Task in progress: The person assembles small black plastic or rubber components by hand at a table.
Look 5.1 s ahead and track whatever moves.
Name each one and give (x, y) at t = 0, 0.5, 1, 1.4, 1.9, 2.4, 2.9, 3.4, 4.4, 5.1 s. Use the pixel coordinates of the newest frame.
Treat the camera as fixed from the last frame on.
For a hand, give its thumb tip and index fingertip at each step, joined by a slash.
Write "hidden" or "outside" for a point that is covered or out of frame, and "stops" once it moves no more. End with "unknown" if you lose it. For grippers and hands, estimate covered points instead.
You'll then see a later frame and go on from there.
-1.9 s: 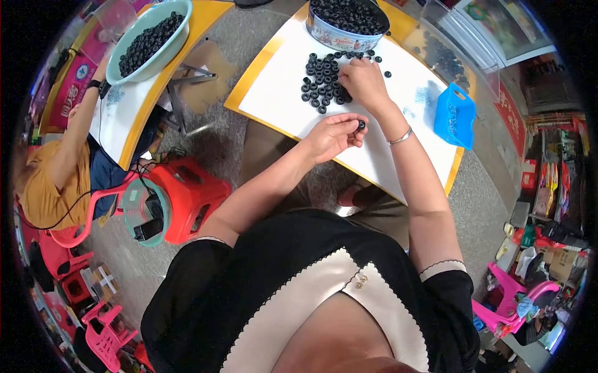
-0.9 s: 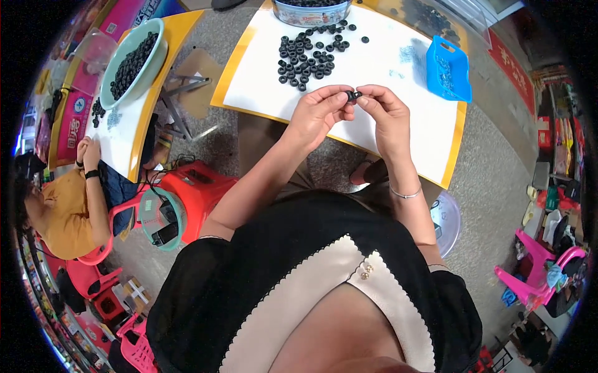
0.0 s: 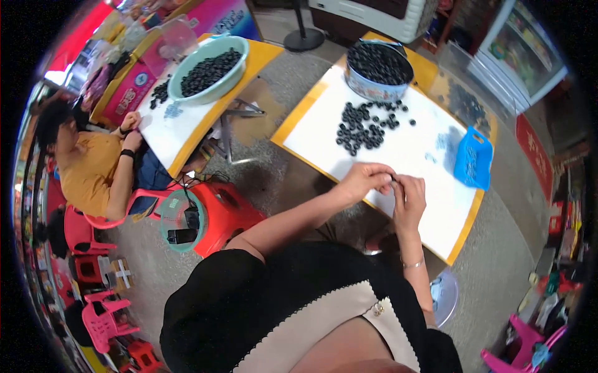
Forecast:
black round plastic shell: (392, 177) hidden hidden hidden hidden hidden (409, 185) (408, 186) (406, 192) (406, 186)
small black plastic insert: (395, 180) hidden hidden hidden hidden hidden (414, 186) (413, 187) (407, 193) (414, 191)
left hand: (389, 178)/(394, 175) (399, 187)/(402, 188) (405, 186)/(409, 192) (402, 178)/(409, 182) (405, 180)/(413, 186) (406, 181)/(411, 191) (405, 178)/(413, 183) (406, 184)/(410, 181) (403, 187)/(408, 189) (403, 181)/(409, 180)
right hand: (397, 182)/(398, 177) (399, 192)/(402, 185) (407, 185)/(403, 177) (406, 188)/(401, 181) (410, 189)/(410, 179) (420, 186)/(407, 175) (413, 192)/(415, 182) (416, 192)/(415, 187) (411, 194)/(412, 198) (419, 193)/(414, 195)

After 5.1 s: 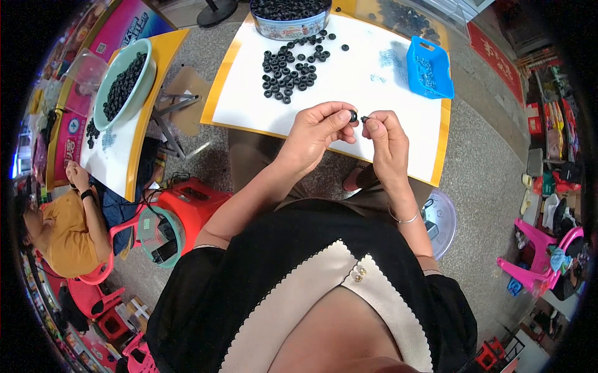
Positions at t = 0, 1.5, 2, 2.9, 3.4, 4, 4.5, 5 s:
black round plastic shell: (353, 117) hidden hidden (393, 51) hidden hidden hidden hidden
small black plastic insert: (364, 119) hidden hidden (393, 51) hidden hidden hidden hidden
black round plastic shell: hidden hidden hidden hidden hidden (321, 76) (325, 92) (329, 108)
left hand: (347, 112)/(355, 108) (342, 118)/(358, 128) (342, 121)/(356, 129) (337, 113)/(352, 116) (321, 109)/(332, 111) (313, 102)/(323, 102) (326, 103)/(331, 101) (324, 106)/(332, 104)
right hand: (370, 120)/(366, 123) (354, 126)/(345, 119) (356, 125)/(346, 115) (394, 58)/(394, 47) (352, 43)/(349, 38) (326, 81)/(324, 74) (374, 103)/(374, 99) (374, 89)/(375, 89)

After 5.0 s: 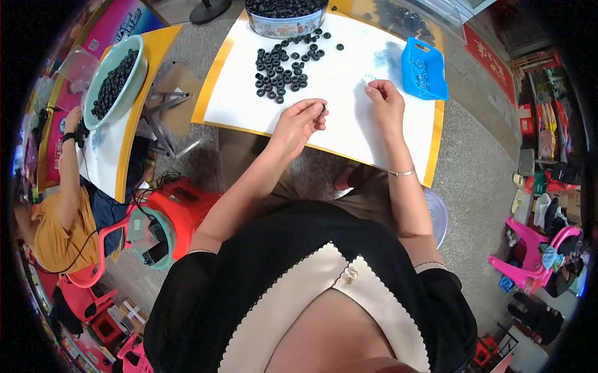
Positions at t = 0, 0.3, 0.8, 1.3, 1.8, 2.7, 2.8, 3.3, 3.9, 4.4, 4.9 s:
black round plastic shell: (323, 107) (317, 106) (307, 105) (296, 103) (298, 98) (313, 106) (315, 107) (320, 113) (323, 120) (329, 123) (329, 125)
small metal spring: (367, 86) (345, 107) (322, 104) (296, 103) (299, 98) (314, 106) (315, 107) hidden hidden hidden hidden
small black plastic insert: hidden hidden hidden hidden (314, 87) (333, 110) (328, 114) (323, 116) (328, 121) (336, 123) (335, 127)
left hand: (319, 105)/(326, 104) (335, 103)/(339, 101) (327, 114)/(334, 112) (286, 100)/(296, 98) (289, 96)/(299, 92) (302, 104)/(314, 100) (303, 105)/(313, 101) (316, 116)/(322, 107) (318, 124)/(326, 111) (324, 128)/(333, 114) (324, 129)/(331, 118)
right hand: (369, 89)/(370, 89) (351, 111)/(354, 108) (337, 120)/(341, 116) (311, 65)/(305, 59) (317, 89)/(316, 82) (335, 115)/(331, 104) (332, 118)/(330, 109) (328, 121)/(330, 114) (334, 124)/(336, 121) (342, 129)/(343, 122) (342, 132)/(343, 126)

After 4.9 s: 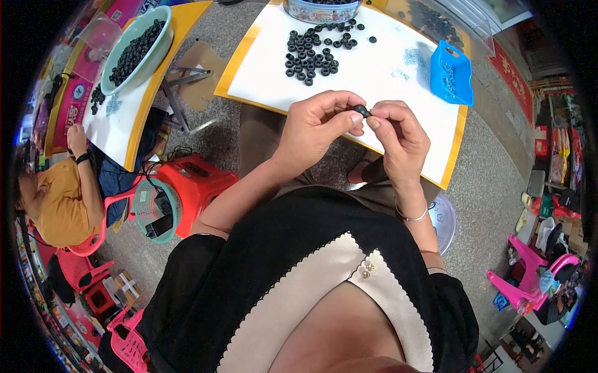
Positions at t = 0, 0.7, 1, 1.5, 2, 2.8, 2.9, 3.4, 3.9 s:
black round plastic shell: (360, 111) (357, 116) (358, 121) (359, 117) (356, 113) (362, 120) stops
left hand: (355, 115)/(363, 104) (350, 114)/(363, 108) (354, 123)/(370, 122) (350, 110)/(370, 113) (343, 105)/(372, 110) (353, 111)/(372, 118) (349, 108)/(369, 113) (359, 125)/(366, 113) (356, 119)/(366, 118)
right hand: (373, 120)/(374, 114) (361, 122)/(366, 114) (357, 128)/(364, 117) (367, 121)/(367, 106) (376, 124)/(377, 101) (363, 125)/(364, 99) (364, 126)/(365, 105) (371, 126)/(372, 123) (364, 124)/(373, 125)

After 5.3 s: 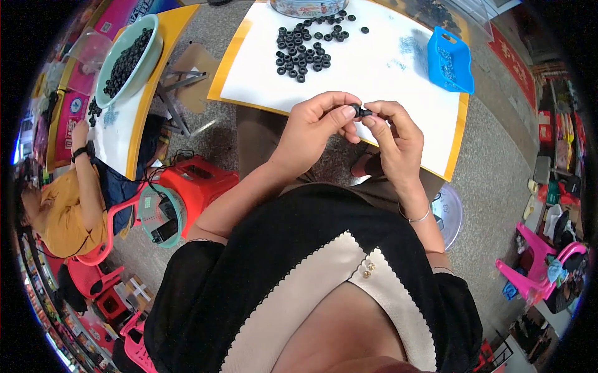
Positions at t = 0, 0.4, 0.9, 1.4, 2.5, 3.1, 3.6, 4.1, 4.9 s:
black round plastic shell: (356, 110) (357, 114) (356, 115) (355, 116) (345, 118) (352, 112) hidden hidden hidden
small black plastic insert: (366, 113) (366, 115) (364, 118) (360, 119) hidden (354, 112) hidden hidden hidden
left hand: (350, 111)/(360, 107) (351, 116)/(360, 110) (352, 118)/(358, 108) (350, 118)/(357, 111) (343, 108)/(357, 115) (343, 90)/(361, 114) (332, 100)/(349, 113) (344, 97)/(354, 104) (365, 77)/(370, 73)
right hand: (369, 119)/(370, 107) (371, 120)/(371, 113) (372, 122)/(373, 115) (362, 125)/(367, 119) (373, 121)/(374, 117) (356, 122)/(361, 103) (431, 42)/(431, 37) (408, 16)/(407, 11) (374, 86)/(381, 68)

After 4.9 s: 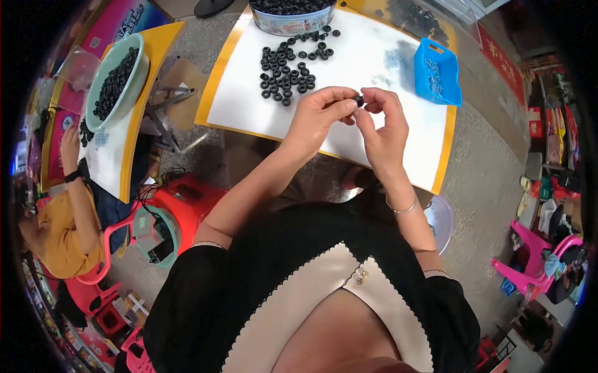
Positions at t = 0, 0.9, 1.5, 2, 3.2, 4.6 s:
black round plastic shell: (359, 101) (336, 112) (339, 114) (346, 117) hidden (342, 115)
small metal spring: hidden hidden (380, 104) (351, 122) hidden (343, 115)
left hand: (351, 101)/(356, 95) (330, 110)/(341, 108) (332, 111)/(344, 110) (339, 114)/(349, 112) (343, 122)/(354, 121) (332, 113)/(346, 111)
right hand: (360, 109)/(367, 91) (400, 107)/(400, 100) (382, 104)/(383, 103) (356, 122)/(357, 118) (350, 124)/(351, 115) (337, 36)/(331, 30)

